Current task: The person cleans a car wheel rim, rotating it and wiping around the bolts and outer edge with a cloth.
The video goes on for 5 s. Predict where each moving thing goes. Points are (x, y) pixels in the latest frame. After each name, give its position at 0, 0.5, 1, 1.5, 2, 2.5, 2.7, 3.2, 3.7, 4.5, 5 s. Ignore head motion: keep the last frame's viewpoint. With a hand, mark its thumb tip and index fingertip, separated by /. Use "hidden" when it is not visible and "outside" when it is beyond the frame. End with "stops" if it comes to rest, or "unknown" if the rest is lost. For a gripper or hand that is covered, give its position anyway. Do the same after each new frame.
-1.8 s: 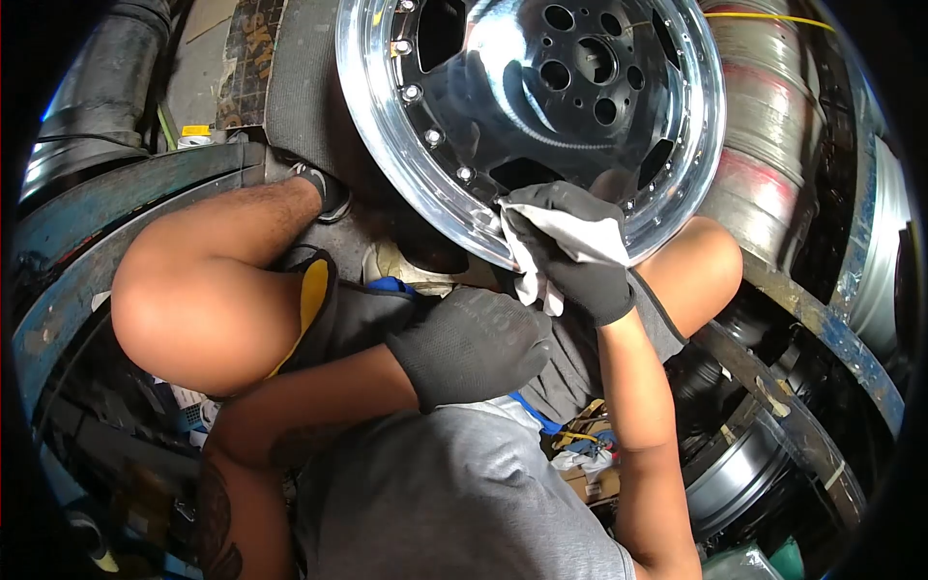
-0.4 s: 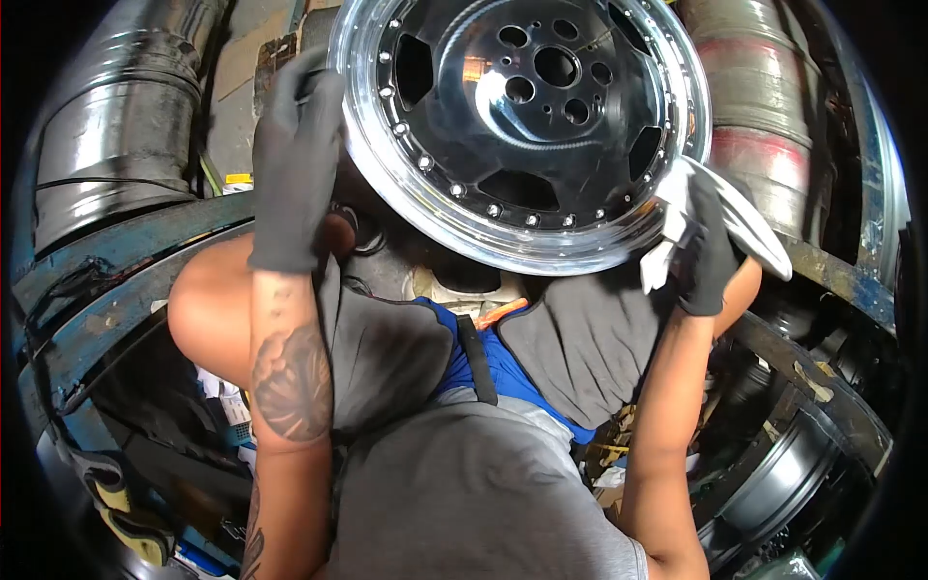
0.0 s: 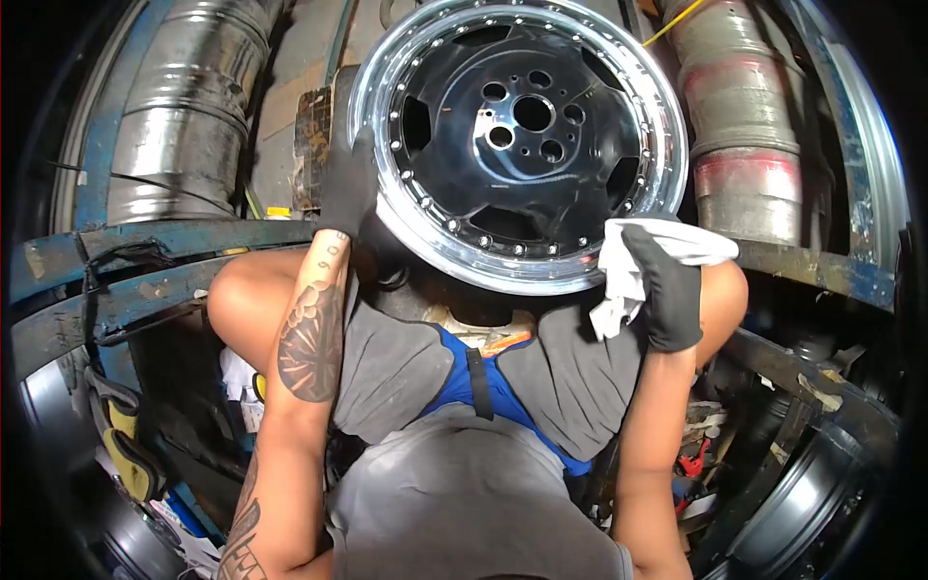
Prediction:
white cloth: (641, 258) (621, 277) (554, 239) (533, 260) (532, 253) (539, 249) (570, 222) (562, 303) (556, 296) (543, 273) (549, 268)
left hand: (366, 127)/(357, 140) (510, 337)/(496, 338) (522, 319)/(528, 306) (520, 322)/(528, 308) (512, 330)/(517, 310) (521, 316)/(526, 304) (515, 349)/(517, 340) (523, 296)/(525, 308) (521, 294)/(516, 323) (517, 286)/(517, 303) (521, 291)/(516, 308)
right hand: (632, 230)/(619, 230) (588, 245)/(585, 233) (515, 248)/(520, 243) (510, 253)/(508, 245) (509, 261)/(508, 248) (507, 249)/(517, 245) (532, 238)/(536, 232) (557, 283)/(555, 258) (542, 287)/(550, 267) (518, 277)/(506, 244) (518, 272)/(512, 249)

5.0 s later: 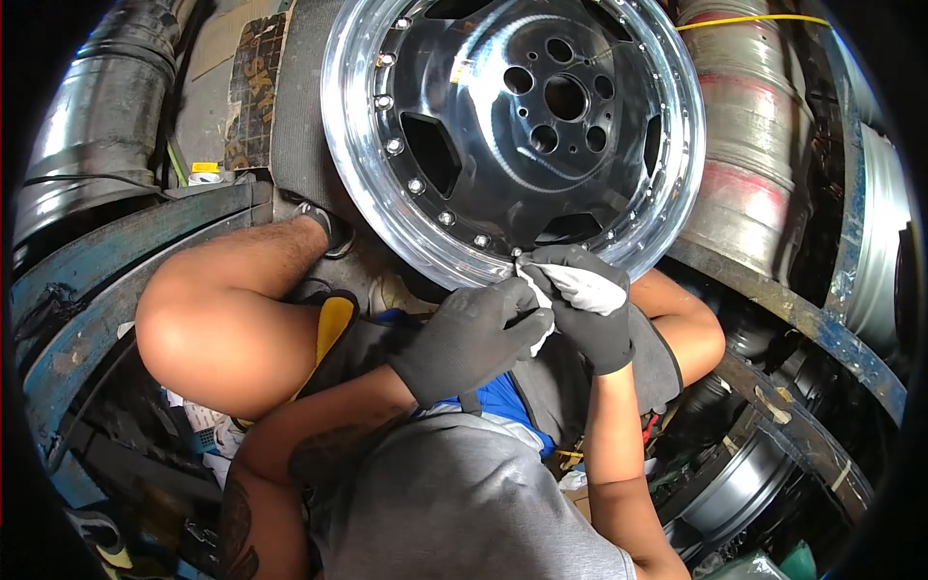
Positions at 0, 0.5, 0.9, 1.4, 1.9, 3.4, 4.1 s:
white cloth: (574, 290) (567, 273) (570, 269) (583, 271) (564, 286) stops
left hand: (545, 317)/(531, 328) (545, 334)/(542, 328) (546, 343)/(543, 327) (553, 351)/(550, 333) (548, 364)/(539, 351) (542, 360)/(537, 344) (538, 381)/(553, 368)
right hand: (533, 286)/(532, 261) (550, 274)/(527, 260) (544, 270)/(534, 264) (543, 273)/(532, 266) (520, 276)/(520, 260) (536, 291)/(521, 263) (536, 289)/(540, 265)

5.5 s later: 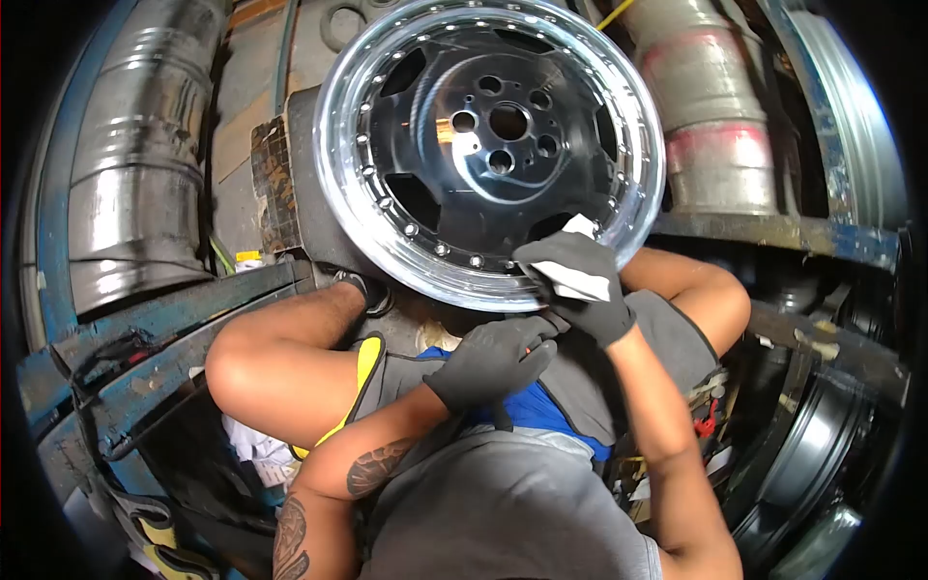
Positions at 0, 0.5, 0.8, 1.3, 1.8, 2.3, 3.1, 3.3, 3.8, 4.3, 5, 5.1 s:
white cloth: (571, 275) (562, 275) (560, 279) (552, 273) (554, 271) (515, 271) (514, 268) (524, 267) (524, 304) (534, 293) (495, 255) (487, 254)
left hand: (551, 348)/(542, 340) (549, 357)/(538, 341) (528, 361)/(517, 349) (352, 388)/(344, 375) (331, 120)/(326, 99) (315, 111)/(324, 79) (285, 157)/(292, 132) (277, 170)/(281, 143) (267, 178)/(274, 148) (266, 170)/(270, 150) (282, 161)/(284, 140) (283, 159)/(287, 139)
right hand: (532, 278)/(523, 263) (526, 286)/(514, 265) (529, 278)/(510, 268) (528, 285)/(516, 268) (508, 275)/(503, 261) (489, 279)/(472, 264) (480, 270)/(480, 262) (483, 274)/(478, 263) (492, 289)/(466, 277) (505, 280)/(485, 273) (477, 272)/(465, 265) (476, 271)/(463, 266)

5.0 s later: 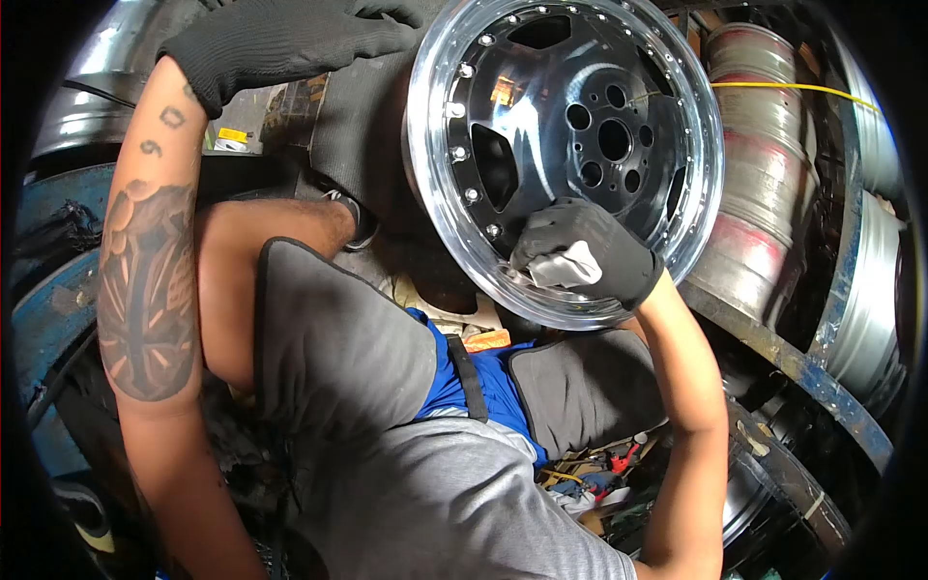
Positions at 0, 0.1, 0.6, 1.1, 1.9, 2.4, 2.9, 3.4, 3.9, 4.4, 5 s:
white cloth: (563, 265) (556, 261) (571, 274) (581, 264) (602, 304) (571, 291) (575, 300) (568, 314) (579, 298) (576, 292) (599, 335)
left hand: (407, 41)/(402, 19) (397, 40)/(396, 20) (385, 44)/(384, 26) (397, 43)/(386, 24) (387, 56)/(403, 35) (390, 63)/(404, 40) (396, 59)/(404, 40) (385, 74)/(421, 63) (376, 78)/(423, 70) (405, 58)/(416, 38) (559, 328)/(561, 289)
right hand: (535, 274)/(525, 261) (538, 273)/(525, 261) (532, 279)/(528, 264) (530, 258)/(534, 257) (550, 294)/(556, 270) (535, 274)/(538, 262) (539, 290)/(533, 267) (533, 282)/(529, 268) (540, 286)/(542, 263) (535, 277)/(533, 259) (606, 316)/(592, 294)

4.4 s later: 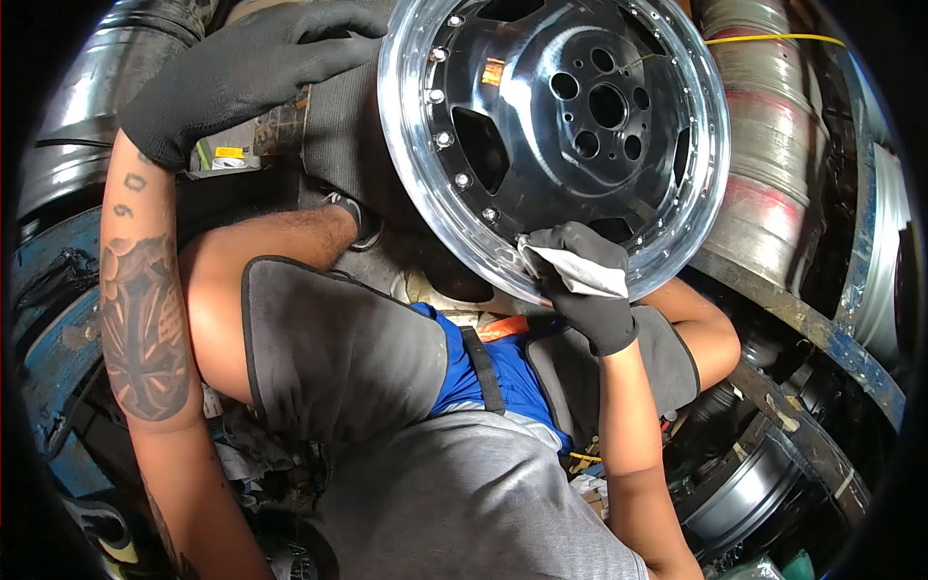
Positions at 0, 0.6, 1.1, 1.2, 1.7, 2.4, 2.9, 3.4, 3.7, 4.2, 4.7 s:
white cloth: (581, 271) (608, 316) (595, 306) (600, 315) (574, 269) (573, 277) (561, 273) (614, 286) (639, 271) (655, 289) (641, 279)
left hand: (358, 53)/(373, 32) (560, 313)/(561, 271) (536, 268)/(500, 251) (533, 260)/(491, 237) (382, 70)/(371, 48) (363, 69)/(379, 35) (348, 38)/(352, 17) (420, 33)/(406, 71) (405, 74)/(394, 101) (440, 164)/(401, 155) (412, 116)/(367, 117)
right hand: (537, 259)/(533, 241) (614, 295)/(598, 272) (614, 315)/(587, 276) (592, 305)/(583, 280) (542, 258)/(542, 234) (535, 274)/(534, 247) (539, 263)/(537, 243) (611, 253)/(615, 239) (641, 235)/(634, 227) (645, 265)/(652, 250) (618, 262)/(619, 259)

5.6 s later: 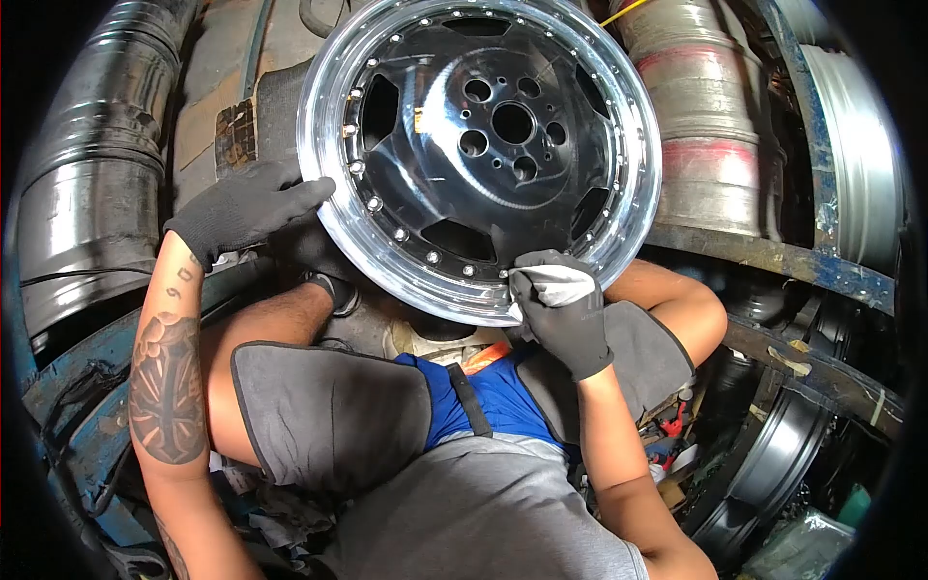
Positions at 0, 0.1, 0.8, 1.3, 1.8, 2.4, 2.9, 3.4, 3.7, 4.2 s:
white cloth: (551, 284) (544, 288) (548, 277) (540, 288) (580, 302) (629, 278) (587, 242) (630, 218) (621, 240) (640, 236)
left hand: (325, 187)/(309, 186) (326, 189)/(307, 192) (302, 196)/(325, 183) (321, 197)/(311, 194) (309, 142)/(294, 111) (596, 245)/(567, 241) (571, 182)/(548, 176) (590, 151)/(594, 123) (584, 165)/(583, 146) (602, 130)/(595, 122)
right hand: (519, 285)/(520, 273) (517, 287)/(514, 273) (517, 290)/(515, 276) (518, 290)/(508, 278) (562, 286)/(556, 265) (719, 238)/(710, 192) (633, 207)/(612, 193) (665, 197)/(638, 176) (649, 224)/(645, 189) (693, 220)/(655, 187)

